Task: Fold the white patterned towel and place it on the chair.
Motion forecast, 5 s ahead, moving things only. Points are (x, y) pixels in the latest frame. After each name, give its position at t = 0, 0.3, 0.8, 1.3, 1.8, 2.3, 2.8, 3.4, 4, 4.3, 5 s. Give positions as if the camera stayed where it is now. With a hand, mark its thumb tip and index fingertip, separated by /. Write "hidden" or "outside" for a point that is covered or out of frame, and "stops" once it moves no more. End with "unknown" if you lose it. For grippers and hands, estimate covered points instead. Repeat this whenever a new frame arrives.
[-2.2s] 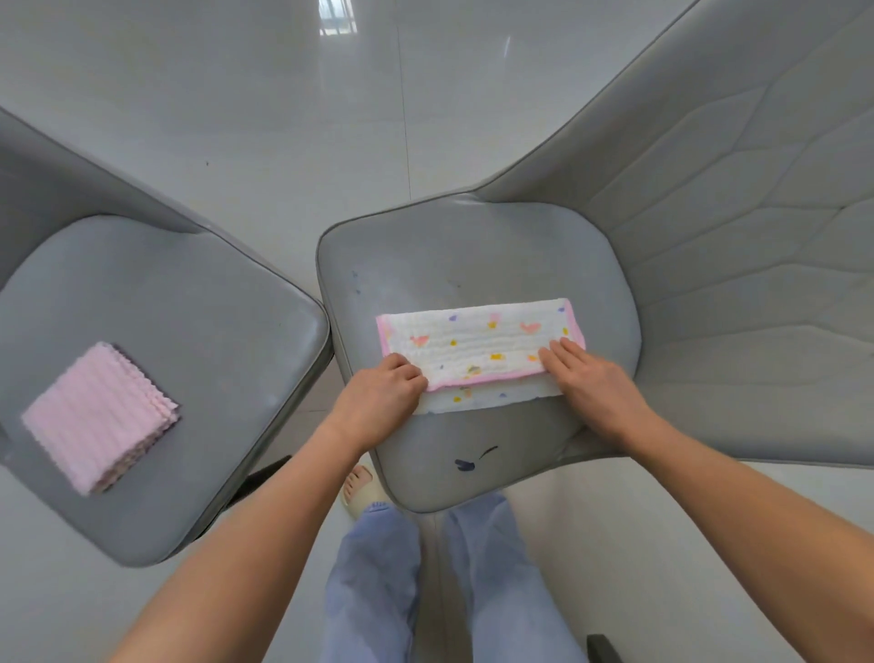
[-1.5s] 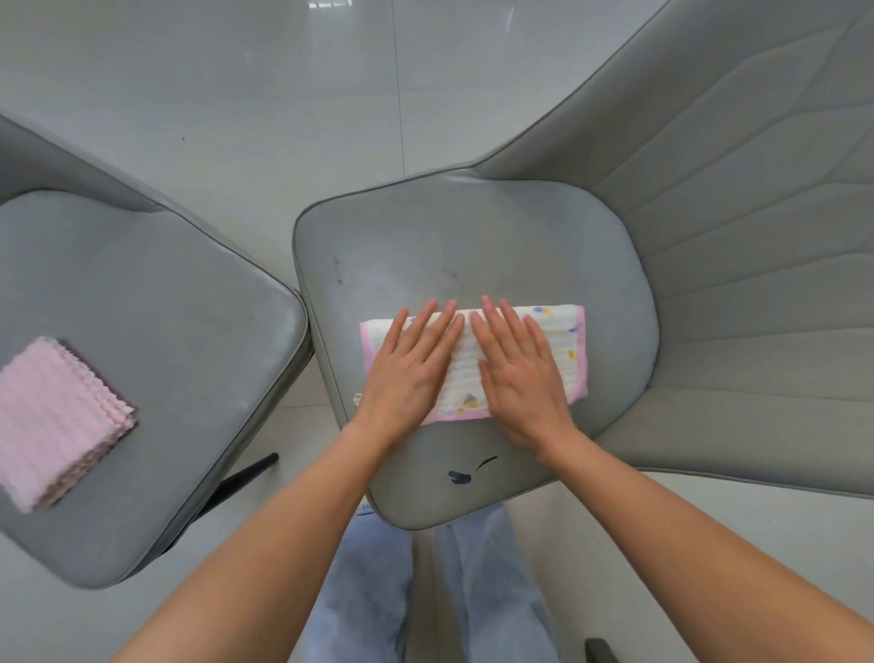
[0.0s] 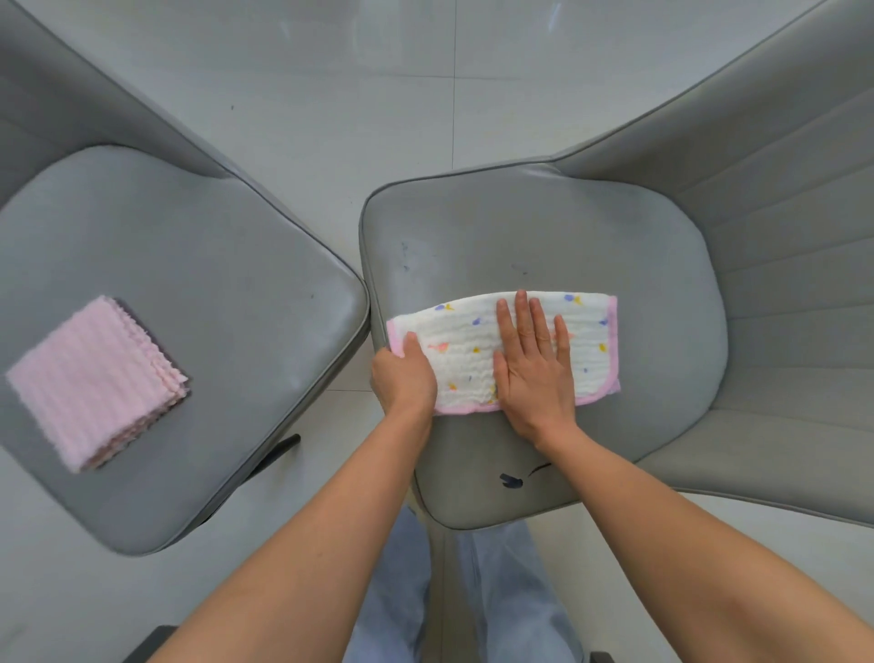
white patterned towel with pink trim: (497, 351) (465, 343) (515, 338) (584, 300) hidden hidden hidden hidden hidden hidden outside
left hand: (407, 330)/(405, 352) (363, 315)/(356, 330) (456, 317)/(437, 310) (520, 291)/(512, 290) unknown
right hand: (503, 350)/(507, 304) (462, 344)/(466, 297) (547, 347)/(564, 339) (558, 338)/(542, 272) unknown

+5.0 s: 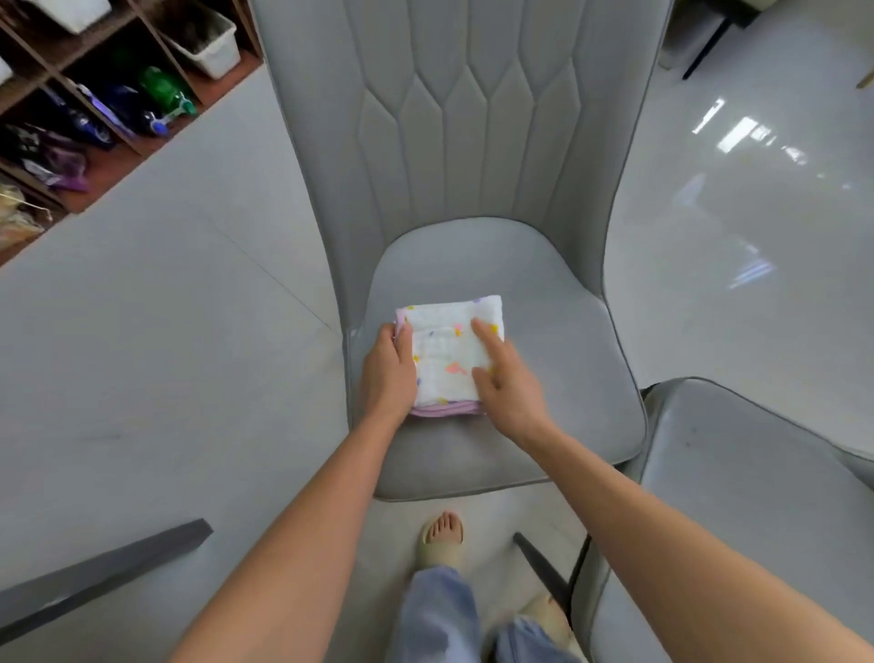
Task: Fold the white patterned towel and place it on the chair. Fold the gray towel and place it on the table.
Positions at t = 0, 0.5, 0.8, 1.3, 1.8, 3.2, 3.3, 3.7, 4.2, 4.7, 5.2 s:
white patterned towel with pink trim: (449, 354) (433, 363) (429, 360) (431, 362) (441, 357) hidden hidden hidden hidden hidden hidden
left hand: (402, 320)/(407, 347) (400, 337)/(392, 349) (390, 328)/(374, 307) (431, 362)/(414, 323) (542, 428)/(521, 413) unknown
right hand: (480, 371)/(476, 322) (464, 385)/(459, 334) (463, 373)/(459, 329) (441, 368)/(450, 330) (690, 514)/(681, 527) unknown

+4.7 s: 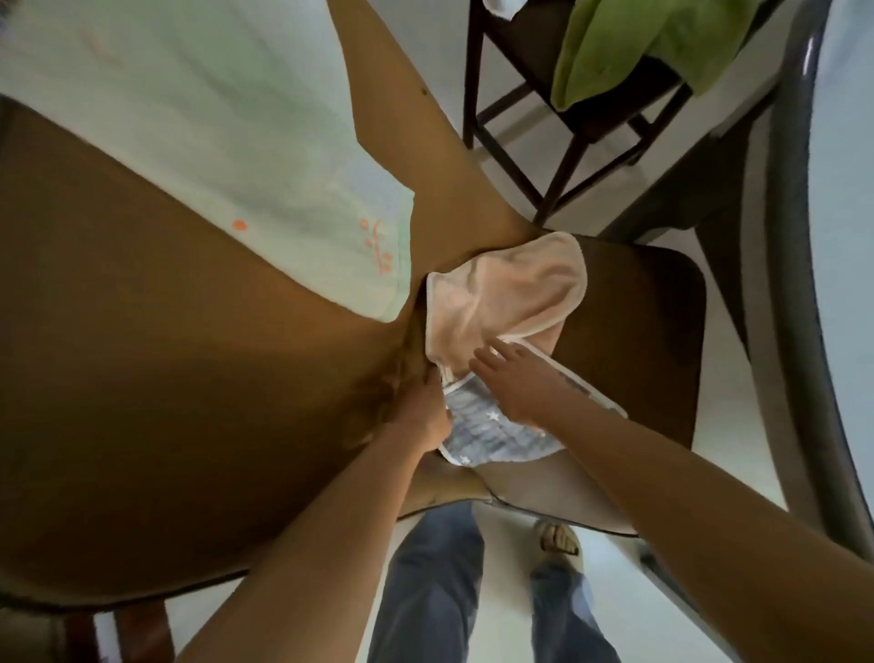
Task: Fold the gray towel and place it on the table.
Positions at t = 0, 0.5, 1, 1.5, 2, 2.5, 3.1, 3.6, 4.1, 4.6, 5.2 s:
gray star-patterned towel: (498, 421) (498, 419) (586, 378) outside outside outside outside outside outside outside outside
left hand: (449, 408)/(437, 362) (461, 380)/(461, 387) (531, 273)/(521, 306) unknown
right hand: (499, 395)/(472, 350) (516, 374)/(510, 371) (727, 322)/(691, 353) unknown

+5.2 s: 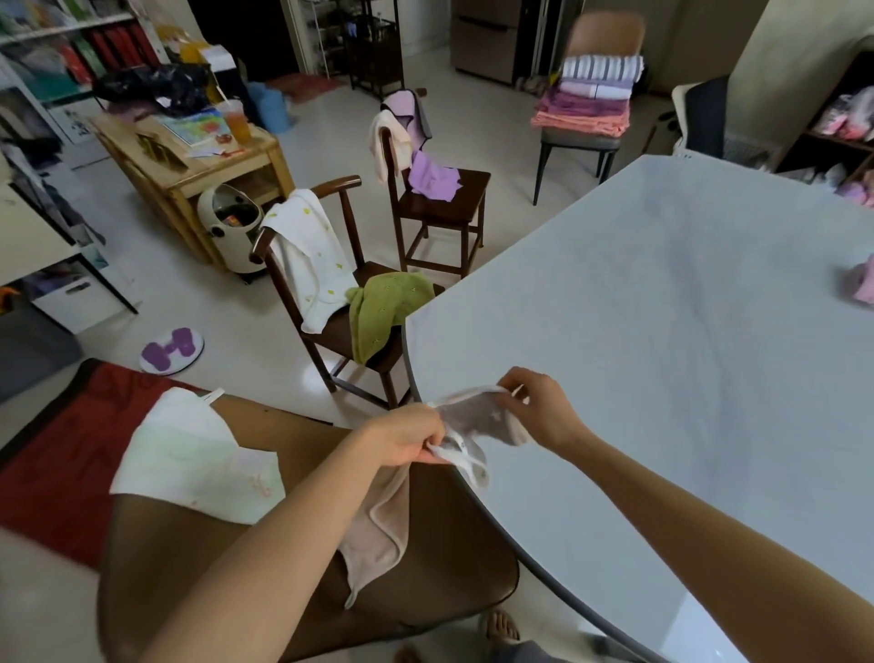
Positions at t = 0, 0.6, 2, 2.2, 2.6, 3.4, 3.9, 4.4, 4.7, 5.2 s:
gray star-patterned towel: (474, 427) (452, 426) (463, 423) (440, 404) (440, 382) (429, 378) (423, 390) (426, 403) (444, 412) (583, 456)
left hand: (434, 448)/(459, 434) (431, 427)/(457, 411) (444, 417)/(439, 392) (417, 406)/(446, 380) (418, 396)/(432, 331) (412, 400)/(412, 330) (414, 402)/(392, 332) (417, 407)/(408, 336) (422, 432)/(432, 359) (557, 466)/(553, 406)
right hand: (498, 390)/(501, 398) (448, 410)/(447, 407) (516, 456)/(511, 449) (497, 435)/(487, 417) (478, 343)/(474, 374) (454, 335)/(452, 341) (464, 353)/(455, 374) (478, 355)/(440, 396) (479, 366)/(477, 387) (601, 438)/(607, 449)

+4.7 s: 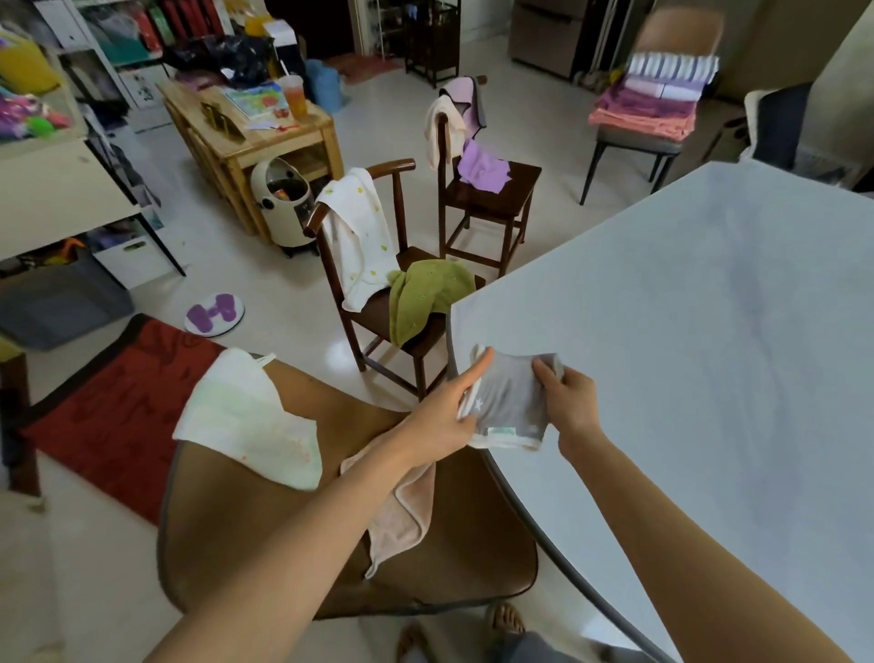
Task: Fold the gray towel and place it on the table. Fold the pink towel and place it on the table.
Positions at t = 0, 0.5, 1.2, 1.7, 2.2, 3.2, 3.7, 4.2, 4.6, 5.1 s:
gray star-patterned towel: (508, 401) (625, 470) (821, 575) (802, 551) stops
peach-pink towel with white trim: (397, 499) (397, 499) (397, 499) (397, 499) (397, 499) (415, 493) (409, 495) (390, 470) (397, 479) (409, 523)
left hand: (476, 419)/(493, 348) (602, 471)/(602, 411) (783, 565)/(803, 517) (618, 446)/(623, 422) (363, 517)/(363, 513) (386, 552)/(389, 543) (406, 547)/(395, 522) (362, 484)/(360, 480) (366, 527)/(381, 511) (368, 508)/(374, 506)
right hand: (537, 361)/(531, 382) (649, 449)/(654, 461) (857, 617)/outside (678, 463)/(671, 444) (417, 499)/(409, 489) (456, 533)/(440, 521) (439, 521)/(420, 501) (421, 464)/(414, 445) (430, 504)/(414, 485) (441, 510)/(436, 501)

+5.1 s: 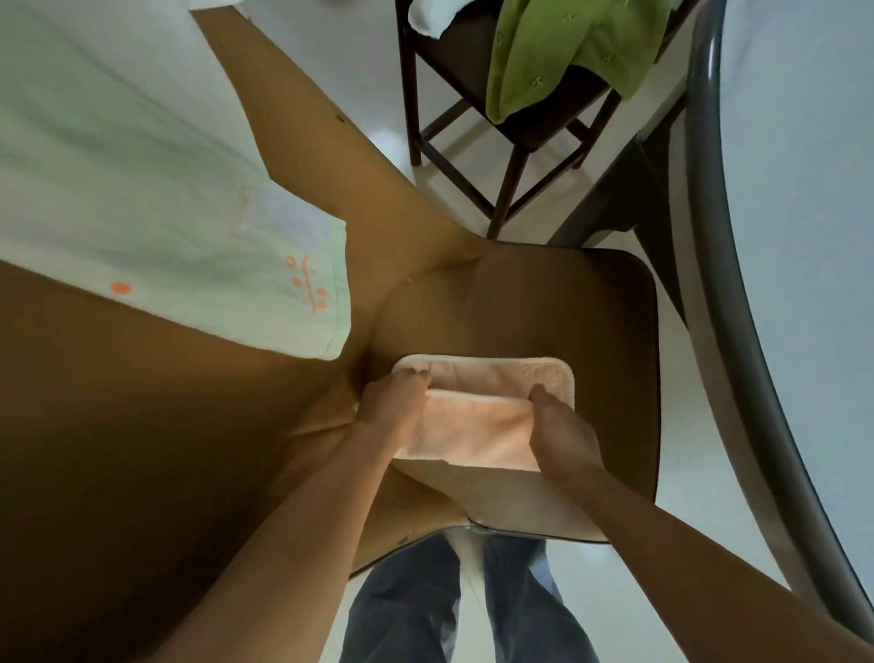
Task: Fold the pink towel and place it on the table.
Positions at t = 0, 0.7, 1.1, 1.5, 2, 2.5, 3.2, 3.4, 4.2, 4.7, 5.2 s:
peach-pink towel with white trim: (478, 414) (476, 401) (497, 402) (675, 475) (742, 432) (703, 378) outside outside outside outside outside
left hand: (418, 381)/(426, 376) (423, 356)/(430, 352) (436, 402)/(438, 385) (556, 509)/(510, 528) (654, 449)/(627, 416) (681, 492)/(822, 403) outside/(812, 496) outside outside outside outside
right hand: (536, 412)/(527, 392) (527, 364)/(517, 354) (537, 403)/(505, 389) (788, 473)/(790, 526) unknown

